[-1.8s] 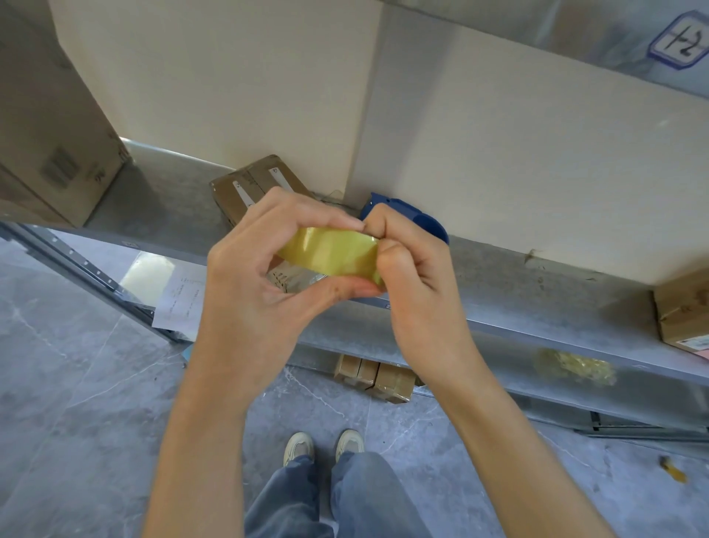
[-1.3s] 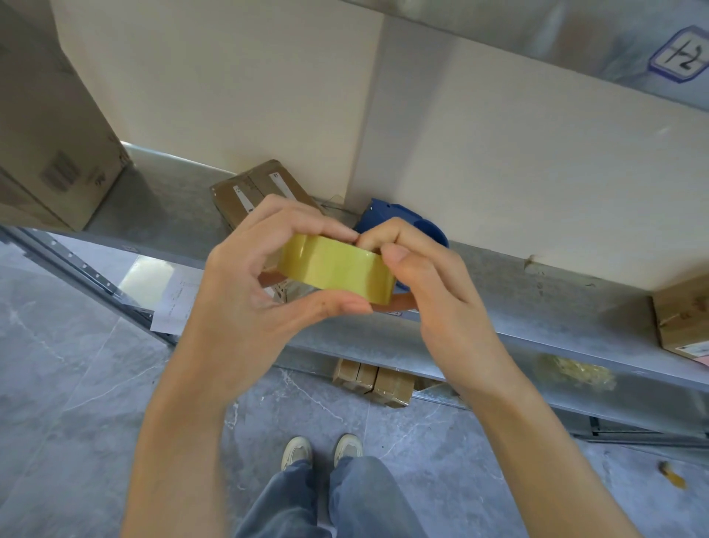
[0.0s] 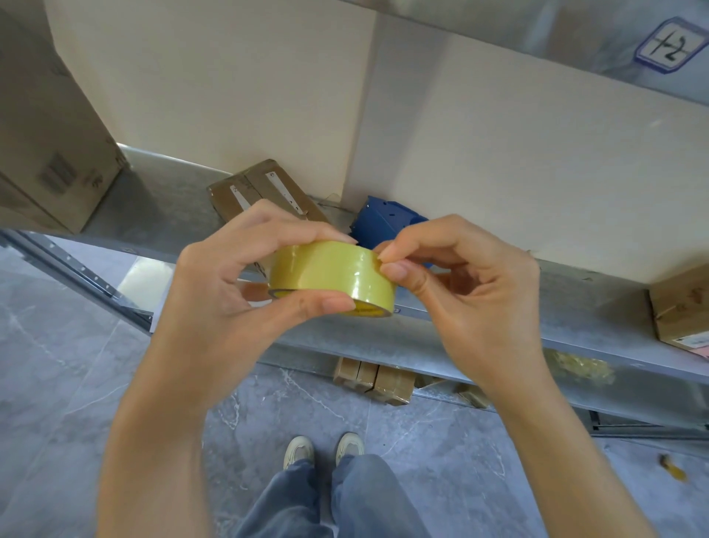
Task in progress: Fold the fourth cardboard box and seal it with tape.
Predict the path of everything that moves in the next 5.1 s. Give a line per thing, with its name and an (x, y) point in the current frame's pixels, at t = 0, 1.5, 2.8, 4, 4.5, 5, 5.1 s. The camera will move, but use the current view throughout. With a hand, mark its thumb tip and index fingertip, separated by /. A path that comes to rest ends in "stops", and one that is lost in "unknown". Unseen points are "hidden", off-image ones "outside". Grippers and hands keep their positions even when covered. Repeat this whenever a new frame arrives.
yellowish roll of packing tape: (332, 277) (327, 268) (323, 245) (343, 265) stops
left hand: (355, 300)/(356, 236) (346, 286)/(348, 230) (346, 282)/(340, 200) (335, 252)/(344, 215) (357, 272)/(360, 218) (358, 278)/(365, 223) (352, 269)/(359, 217)
right hand: (378, 259)/(380, 247) (380, 243)/(378, 234) (386, 221)/(398, 178) (372, 254)/(345, 237) (387, 263)/(358, 259) (380, 256)/(359, 255) (380, 257)/(352, 247)

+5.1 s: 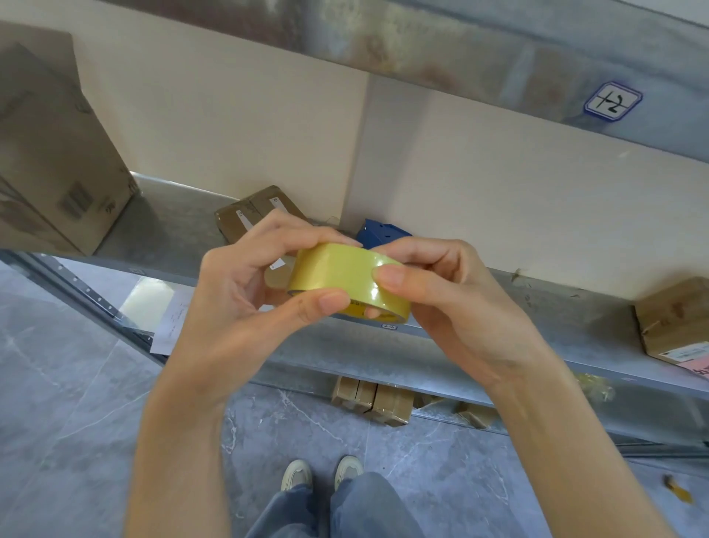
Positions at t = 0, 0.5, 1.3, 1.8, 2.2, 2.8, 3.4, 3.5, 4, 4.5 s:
yellowish roll of packing tape: (349, 282) (344, 282) (350, 244) (338, 274) (344, 275) (340, 276) (345, 272) stops
left hand: (354, 285)/(359, 241) (346, 277)/(354, 238) (376, 282)/(353, 230) (357, 303)/(359, 245) (368, 306)/(355, 253) (368, 303)/(361, 250) (377, 297)/(366, 248) (376, 297)/(365, 248) (380, 295)/(364, 244) (371, 298)/(360, 245)
right hand: (378, 275)/(354, 267) (356, 301)/(343, 282) (359, 248)/(349, 246) (353, 265)/(343, 268) (368, 272)/(354, 283) (369, 260)/(362, 292) (384, 253)/(369, 284) (384, 254)/(368, 281) (378, 260)/(364, 284) (368, 248)/(363, 286)

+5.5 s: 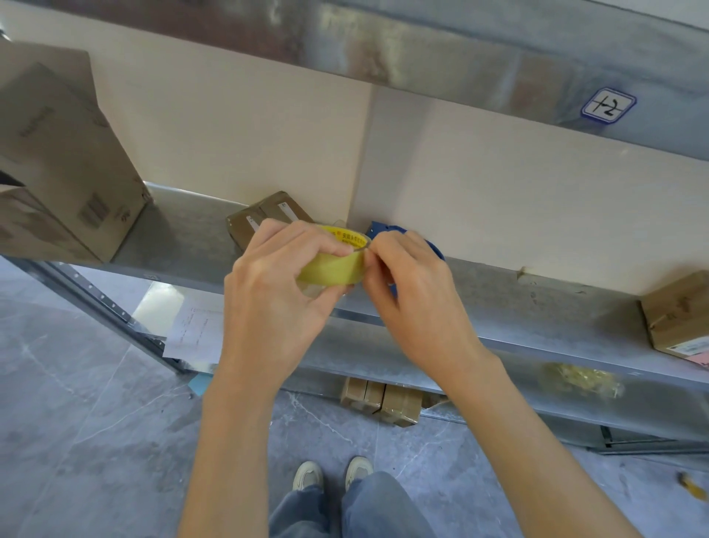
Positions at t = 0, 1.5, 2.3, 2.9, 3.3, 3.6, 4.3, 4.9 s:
yellowish roll of packing tape: (335, 257) (342, 249) (334, 242) (336, 238) (331, 243) (332, 250) (328, 238) (325, 239)
left hand: (355, 277)/(346, 256) (374, 259)/(352, 238) (365, 255)/(346, 225) (362, 260)/(333, 220) (366, 262)/(340, 221) (363, 276)/(337, 233) (358, 259)/(339, 225) (361, 257)/(343, 231)
right hand: (373, 247)/(376, 272) (392, 229)/(388, 253) (382, 227)/(381, 248) (417, 203)/(402, 252) (365, 232)/(359, 206) (367, 238)/(366, 229) (367, 214)/(370, 223) (374, 213)/(370, 238)

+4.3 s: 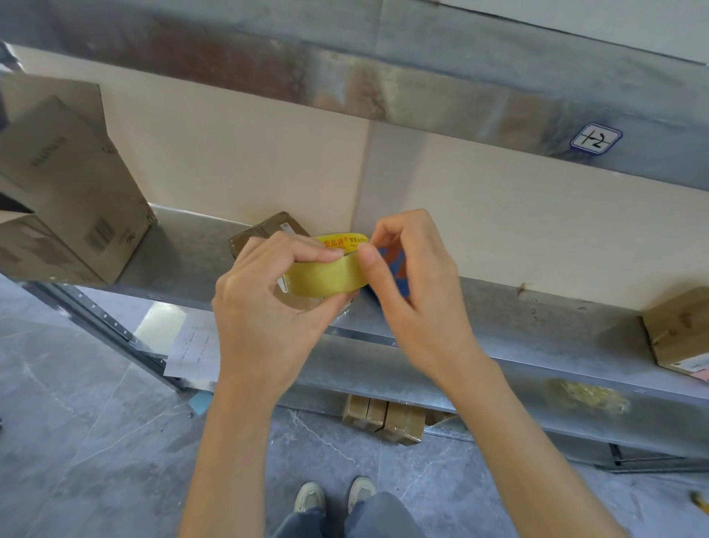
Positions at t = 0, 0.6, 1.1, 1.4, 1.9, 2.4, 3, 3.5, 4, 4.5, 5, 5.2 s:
yellowish roll of packing tape: (329, 265) (326, 265) (342, 271) (352, 271) (346, 280) (337, 284) (344, 290) (337, 297) (326, 285) (320, 257) (315, 222) (313, 215)
left hand: (359, 285)/(340, 253) (361, 282)/(343, 258) (376, 290)/(349, 253) (380, 294)/(351, 254) (373, 296)/(344, 250) (370, 295)/(345, 249) (374, 300)/(350, 253) (367, 303)/(343, 257) (349, 305)/(330, 251) (354, 280)/(331, 224) (352, 235)/(328, 175) (348, 230)/(323, 167)
right hand: (367, 242)/(370, 250) (374, 240)/(370, 263) (389, 240)/(388, 260) (403, 231)/(399, 257) (406, 246)/(412, 247) (370, 279)/(371, 277) (386, 272)/(378, 274) (390, 281)/(373, 284) (374, 275)/(370, 278) (373, 245)/(368, 253) (387, 206)/(367, 220) (393, 212)/(365, 217)

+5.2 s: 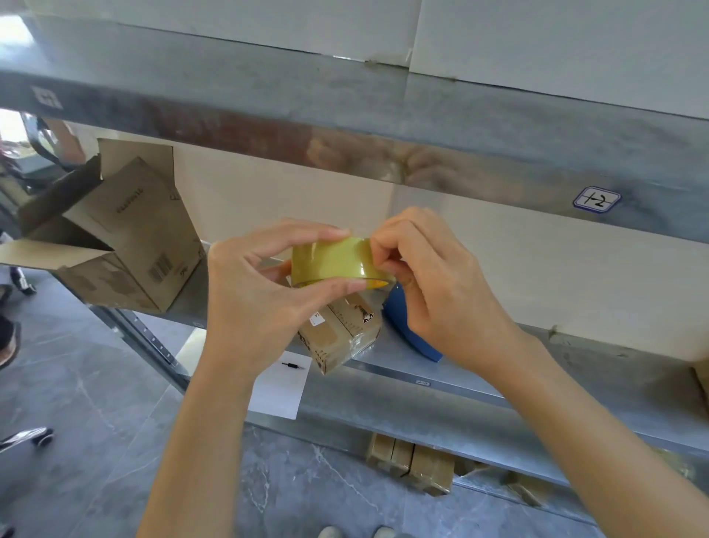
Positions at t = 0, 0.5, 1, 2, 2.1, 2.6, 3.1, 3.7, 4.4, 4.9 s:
yellowish roll of packing tape: (339, 263) (332, 258) (332, 262) (325, 261) (326, 262) (329, 266) (330, 273) (337, 275) (330, 280) (331, 289)
left hand: (368, 278)/(348, 227) (353, 280)/(322, 234) (353, 281)/(340, 238) (359, 288)/(344, 255) (359, 290)/(347, 257) (361, 296)/(357, 271) (373, 304)/(356, 258) (368, 300)/(348, 262) (366, 307)/(364, 279) (366, 317)/(364, 283)
right hand: (410, 259)/(385, 265) (407, 245)/(410, 238) (356, 266)/(387, 290) (368, 274)/(370, 294) (370, 274)/(376, 296) (371, 284)/(370, 304) (376, 290)/(376, 307) (375, 282)/(379, 300) (374, 296)/(380, 315) (374, 306)/(389, 324)

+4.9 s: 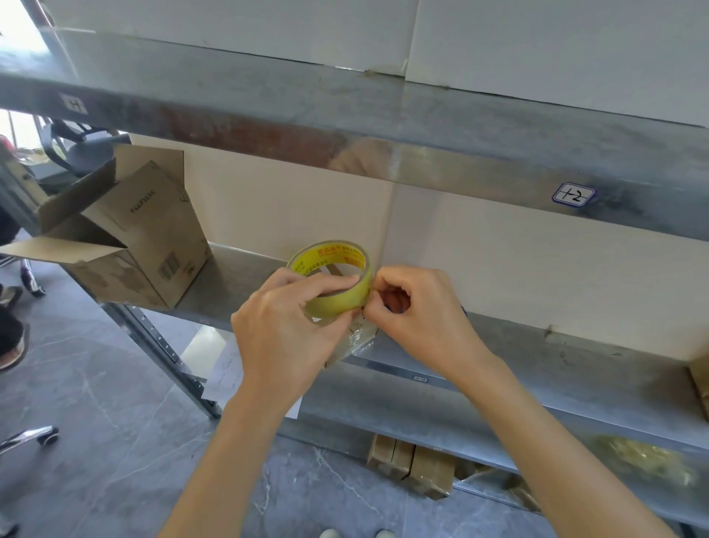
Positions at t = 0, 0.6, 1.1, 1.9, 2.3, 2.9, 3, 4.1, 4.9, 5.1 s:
yellowish roll of packing tape: (330, 278) (334, 287) (338, 289) (344, 286) (340, 286) (333, 286) (335, 289) (328, 281) stops
left hand: (363, 304)/(361, 272) (353, 313)/(347, 274) (364, 312)/(355, 270) (351, 315)/(347, 272) (356, 317)/(344, 274) (355, 307)/(351, 266) (359, 310)/(354, 271) (351, 301)/(347, 259) (353, 305)/(345, 261) (352, 307)/(342, 265)
right hand: (370, 296)/(384, 312) (387, 278)/(383, 301) (365, 273)/(377, 289) (376, 266)/(383, 286) (386, 255)/(380, 278) (349, 273)/(377, 279) (357, 263)/(375, 280) (359, 260)/(368, 272) (364, 262)/(368, 280) (374, 258)/(377, 273)

